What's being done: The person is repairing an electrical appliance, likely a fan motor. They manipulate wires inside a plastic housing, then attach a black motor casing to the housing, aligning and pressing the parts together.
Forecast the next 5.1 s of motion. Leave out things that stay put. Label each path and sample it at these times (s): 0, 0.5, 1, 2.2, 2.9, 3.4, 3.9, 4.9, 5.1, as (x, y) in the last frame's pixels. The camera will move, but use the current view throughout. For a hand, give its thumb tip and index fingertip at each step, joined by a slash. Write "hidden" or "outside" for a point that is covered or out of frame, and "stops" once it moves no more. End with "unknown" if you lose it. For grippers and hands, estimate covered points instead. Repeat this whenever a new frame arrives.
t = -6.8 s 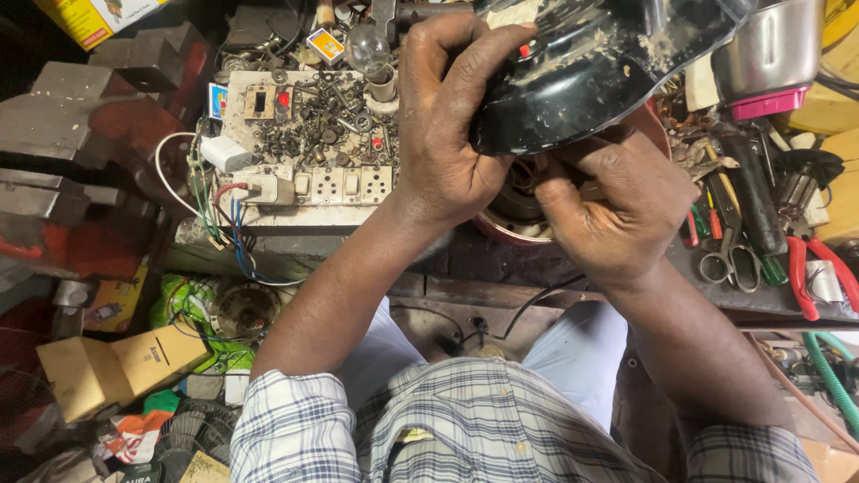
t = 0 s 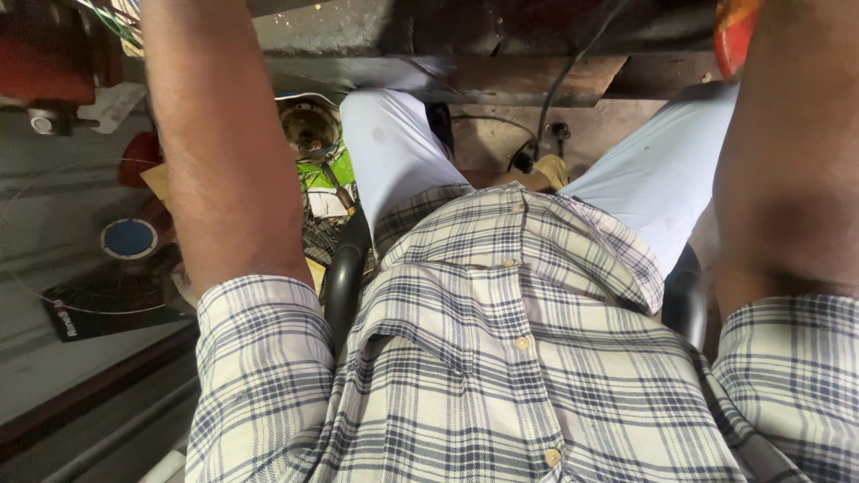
black power cord: (564, 74) (564, 74) (564, 74) (564, 74) (621, 28) (621, 37) (672, 78) (654, 11) hidden

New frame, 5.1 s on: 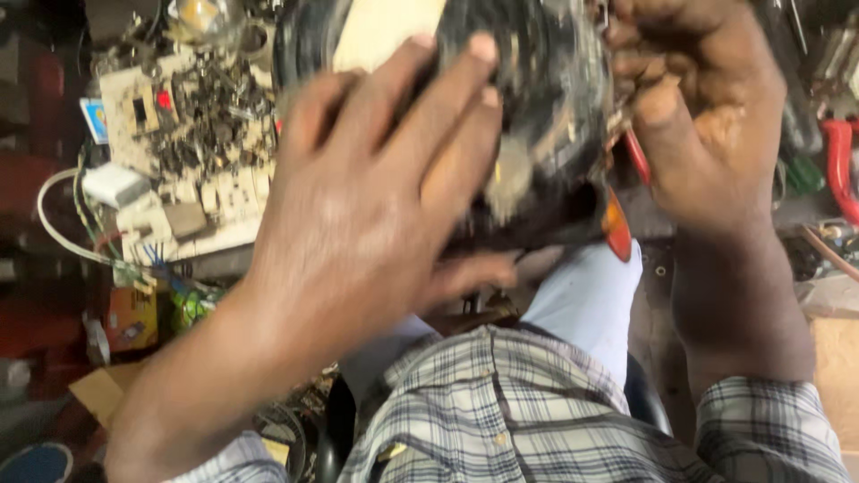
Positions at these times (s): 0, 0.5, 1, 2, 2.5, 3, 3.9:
black vented motor casing: (497, 94) (459, 154) (437, 174) (424, 180) (428, 174) (426, 172) (459, 171)
red plastic appliance housing: (523, 225) hidden hidden (467, 73) (469, 65) (466, 62) hidden
left hand: (505, 287)/(478, 106) (388, 138)/(328, 40) (373, 135)/(329, 98) (354, 160)/(313, 97) (356, 154)/(314, 92) (361, 152)/(321, 94) (394, 134)/(351, 81)
right hand: (649, 91)/(649, 23) (583, 179)/(602, 75) (519, 263)/(557, 134) (513, 291)/(553, 133) (514, 290)/(558, 128) (514, 284)/(560, 127) (548, 270)/(584, 128)

